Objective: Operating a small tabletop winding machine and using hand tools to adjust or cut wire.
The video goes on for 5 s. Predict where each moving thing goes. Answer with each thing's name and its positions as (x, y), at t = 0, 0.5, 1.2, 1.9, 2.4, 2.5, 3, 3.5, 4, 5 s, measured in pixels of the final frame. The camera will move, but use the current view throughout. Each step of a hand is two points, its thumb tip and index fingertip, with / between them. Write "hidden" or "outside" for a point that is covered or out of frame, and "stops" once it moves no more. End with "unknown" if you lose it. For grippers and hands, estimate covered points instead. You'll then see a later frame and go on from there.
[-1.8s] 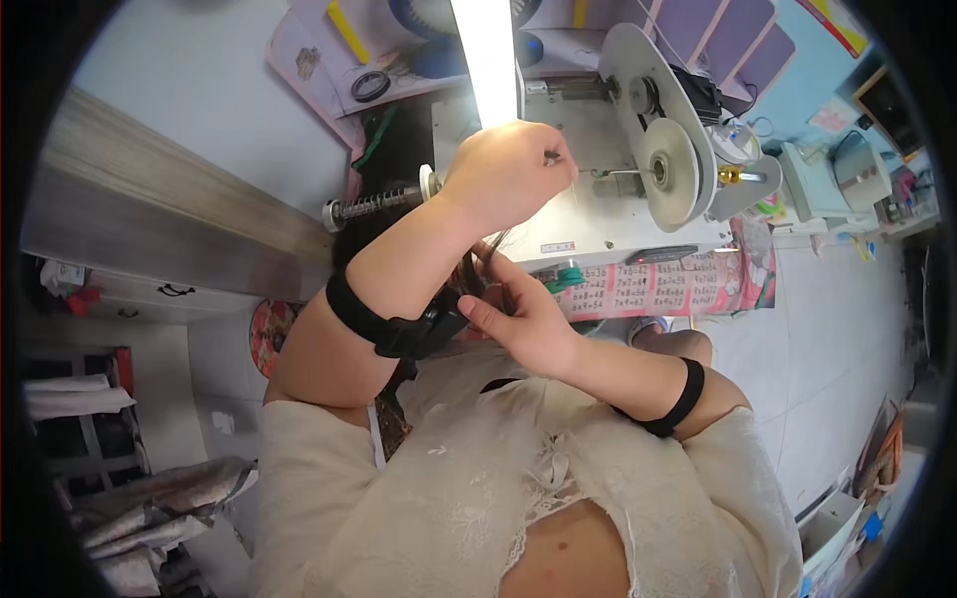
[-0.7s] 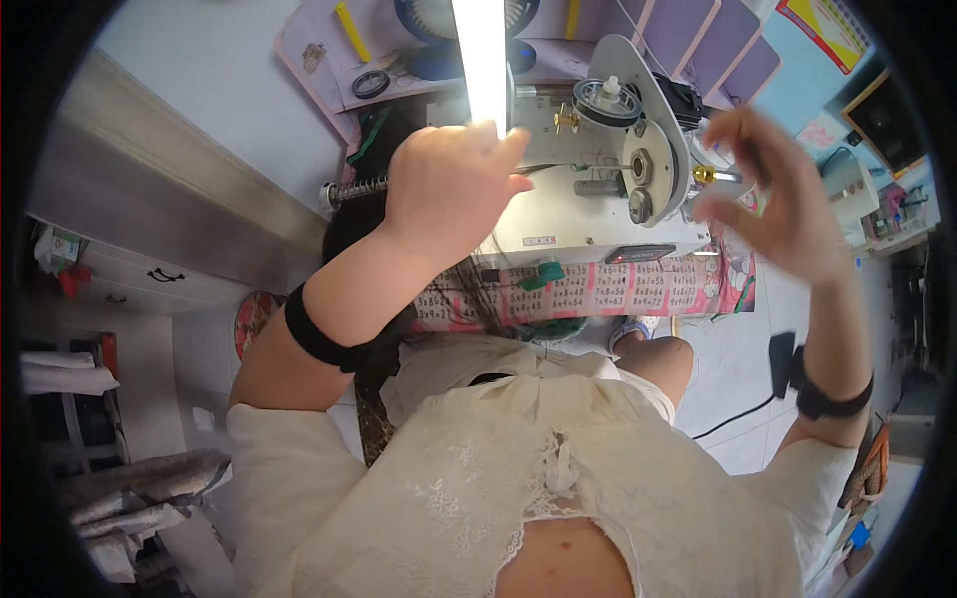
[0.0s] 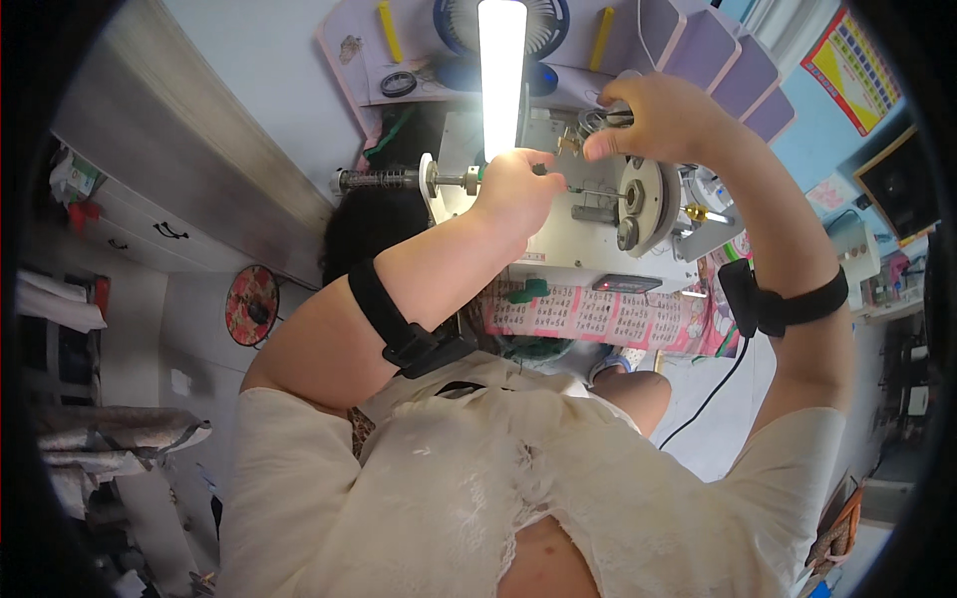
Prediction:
black thread snips with blue-green handle: (618, 117) (619, 116) (613, 182) (601, 264) (571, 181) (568, 174) (542, 239) (589, 304) (569, 180) (558, 220)
long lock of dark hair: (476, 314) (472, 319) (468, 326) (473, 309) (477, 307) (478, 306) (482, 304) (492, 292) (494, 299) (496, 314)
clear spool of black thread: (601, 120) (606, 120) (615, 127) (624, 134) stops
left hand: (562, 183)/(549, 163) (569, 185)/(568, 180) (572, 200)/(567, 193) (556, 219)/(567, 212) (564, 184)/(561, 168) (563, 179)/(558, 165) (560, 204)/(557, 201) (537, 225)/(541, 217) (559, 185)/(555, 165) (568, 188)/(562, 164)
right hand: (624, 161)/(603, 92) (611, 145)/(630, 102) (582, 156)/(550, 96) (567, 241)/(567, 244) (551, 167)/(550, 162) (553, 159)/(551, 157) (544, 190)/(530, 191) (546, 287)/(554, 286) (557, 155)/(551, 156) (546, 186)/(545, 188)

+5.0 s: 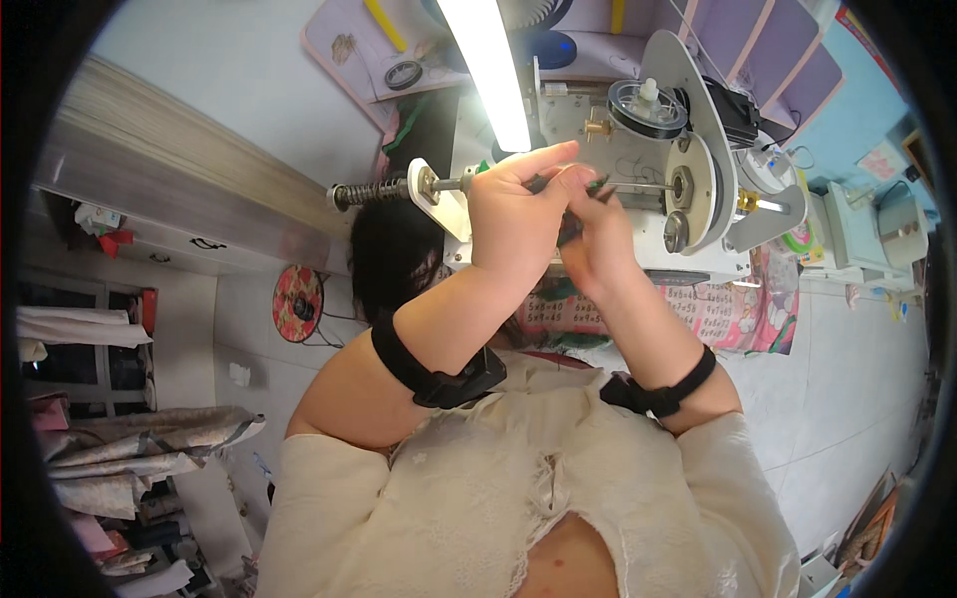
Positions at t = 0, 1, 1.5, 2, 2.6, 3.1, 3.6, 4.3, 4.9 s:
black thread snips with blue-green handle: (582, 214) (583, 260) (586, 162) (605, 315) (594, 157) (611, 250) (586, 218) (580, 262) (590, 208)
long lock of dark hair: (513, 329) (506, 324) (510, 325) (501, 316) (502, 323) (503, 329) (502, 335) (490, 314) (508, 331)
left hand: (587, 179)/(578, 150) (581, 196)/(583, 160) (581, 174)/(580, 168) (558, 227)/(573, 214) (584, 169)/(578, 151) (567, 146)/(574, 146) (577, 157)/(578, 151) (574, 217)/(577, 216) (579, 183)/(582, 158)
right hand: (565, 176)/(565, 178) (575, 220)/(570, 226) (563, 140)/(556, 140) (562, 294)/(571, 300) (568, 139)/(565, 144) (594, 213)/(607, 199) (599, 161)/(588, 159) (585, 204)/(573, 206) (569, 180)/(570, 187)

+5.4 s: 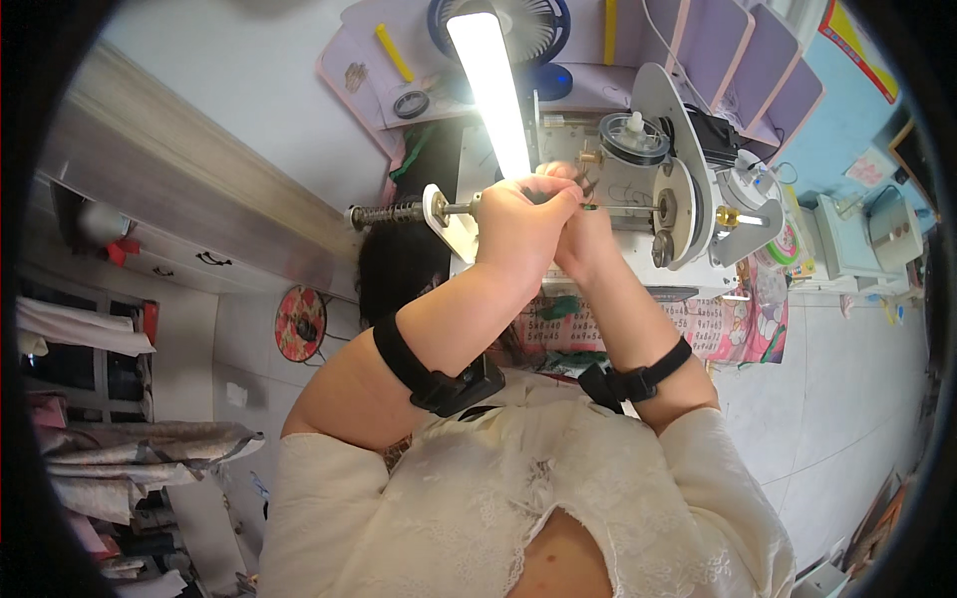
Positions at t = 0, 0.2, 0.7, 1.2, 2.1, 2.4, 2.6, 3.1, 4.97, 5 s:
black thread snips with blue-green handle: (582, 187) (573, 271) (590, 269) (670, 212) (583, 196) (583, 196) (582, 195) (572, 150) (761, 484) (772, 496)
long lock of dark hair: (520, 281) (524, 255) (508, 278) (523, 225) (539, 242) (538, 241) (539, 241) (536, 244) (598, 318) (601, 321)
thin strand of dark hair: hidden hidden hidden hidden (546, 218) (544, 217) (546, 217) (581, 211) (692, 359) (698, 368)
left hand: (575, 195)/(571, 189) (560, 248)/(554, 241) (556, 275)/(551, 263) (558, 202)/(565, 198) (574, 224)/(576, 221) (573, 222)/(576, 221) (574, 223)/(577, 222) (568, 220)/(573, 217) (596, 209)/(590, 203) (594, 209)/(590, 204)
right hand: (557, 182)/(556, 177) (577, 224)/(561, 221) (578, 252)/(580, 244) (601, 303)/(668, 196) (612, 199)/(578, 173) (615, 195)/(581, 173) (612, 191)/(581, 171) (590, 164)/(558, 126) (748, 486)/(753, 484) (759, 492)/(764, 493)

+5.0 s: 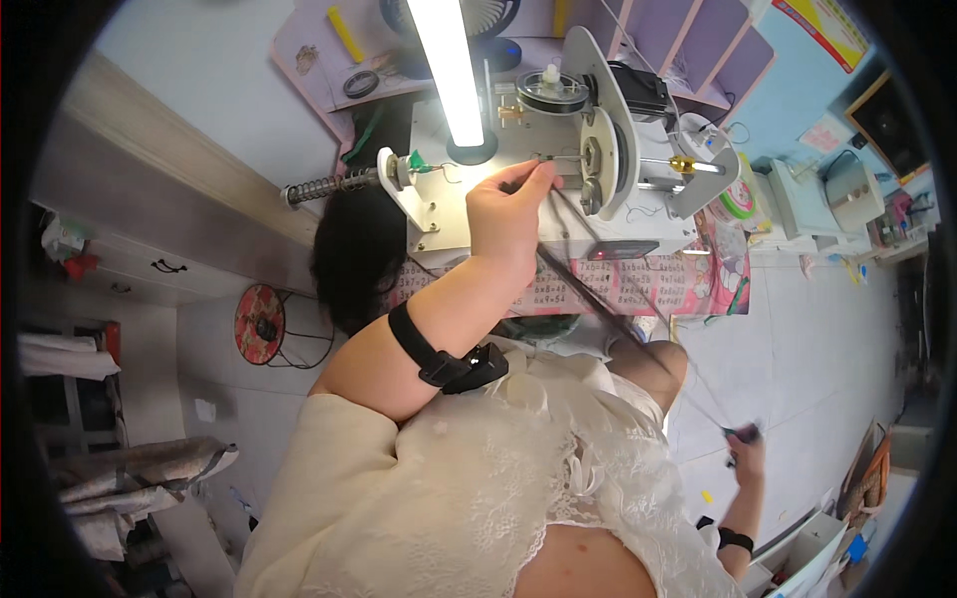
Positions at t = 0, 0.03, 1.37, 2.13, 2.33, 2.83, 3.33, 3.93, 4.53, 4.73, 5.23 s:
black thread snips with blue-green handle: (743, 437) (756, 448) (688, 114) (780, 239) (772, 241) (823, 437) (619, 287) (537, 274) (570, 286) (559, 277) (566, 190)
long lock of dark hair: (565, 274) (568, 277) (567, 284) (174, 315) (244, 267) (386, 289) (388, 274) (387, 271) (281, 220) (377, 368) (409, 281)
thin strand of dark hair: (658, 321) (664, 330) (655, 183) (694, 204) (684, 231) (671, 260) (662, 245) stops
left hand: (555, 166)/(549, 162) (554, 165)/(548, 163) (580, 203)/(579, 206) (180, 297)/(172, 298) (382, 158)/(365, 138) (455, 173)/(440, 169) (439, 151)/(426, 152) (439, 148)/(428, 152) (312, 185)/(303, 184) (476, 251)/(479, 222) (357, 194)/(282, 201)
right hand: (730, 440)/(736, 438) (743, 446)/(747, 446) (683, 142)/(680, 138) (777, 239)/(776, 227) (765, 239)/(765, 229) (821, 429)/(820, 428) (611, 290)/(608, 281) (522, 272)/(538, 268) (546, 278)/(561, 264) (520, 267)/(528, 245) (523, 178)/(528, 171)

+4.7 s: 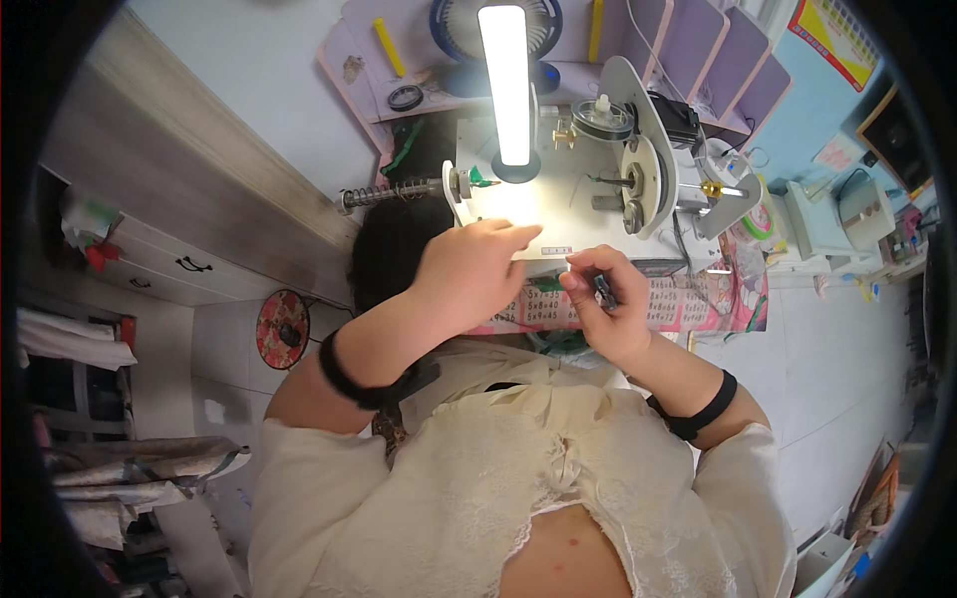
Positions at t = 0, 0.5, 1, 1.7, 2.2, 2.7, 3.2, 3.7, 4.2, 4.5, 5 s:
black thread snips with blue-green handle: (601, 289) (604, 209) (567, 246) (603, 219) (591, 214) (586, 203) (598, 208) (584, 210) (582, 238) (600, 262) (615, 274)
long lock of dark hair: (416, 374) (451, 291) (451, 291) (451, 291) (451, 291) (451, 291) (451, 291) (451, 291) (451, 291) (451, 291) (510, 263)
spring-loaded metal rod with green hook: (396, 191) (396, 191) (396, 191) (406, 188) (427, 187) (427, 186) (427, 185) (426, 184) (414, 186) stops
left hand: (525, 262)/(529, 235) (414, 203)/(337, 204) (431, 208)/(341, 197) (465, 217)/(340, 203) (465, 209)/(384, 189) (465, 208)/(394, 191) (467, 206)/(390, 190) (469, 207)/(388, 188) (463, 218)/(377, 198) (537, 264)/(529, 219) (532, 267)/(536, 261)
right hand: (565, 279)/(574, 258) (566, 197)/(569, 191) (538, 249)/(537, 235) (569, 206)/(570, 205) (557, 196)/(564, 169) (555, 187)/(556, 171) (575, 179)/(570, 178) (561, 178)/(561, 161) (572, 193)/(561, 186) (616, 199)/(574, 197) (643, 206)/(580, 204)

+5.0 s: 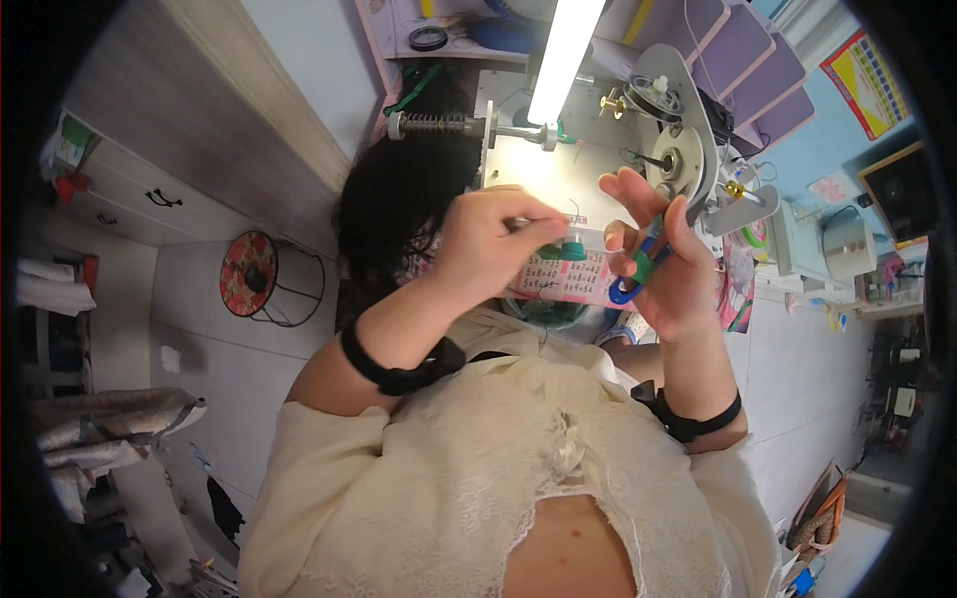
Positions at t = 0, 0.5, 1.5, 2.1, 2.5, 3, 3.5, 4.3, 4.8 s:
black thread snips with blue-green handle: (648, 254) (755, 118) (669, 59) (667, 63) (667, 65) (665, 66) (673, 68) stops
long lock of dark hair: (516, 226) (259, 330) (473, 126) (485, 125) (485, 123) (484, 121) stops
left hand: (556, 233)/(560, 227) (212, 292)/(208, 297) (597, 124)/(588, 93) (595, 125)/(597, 92) (593, 121)/(612, 85) (596, 114)/(636, 88) (603, 117)/(636, 89) stops
right hand: (689, 193)/(621, 177) (708, 119)/(707, 98) (649, 84)/(684, 91) (644, 92)/(676, 88) (649, 87)/(681, 90) (646, 90)/(676, 88) (663, 91)/(663, 82) (665, 97)/(664, 86) (665, 100)/(657, 81)

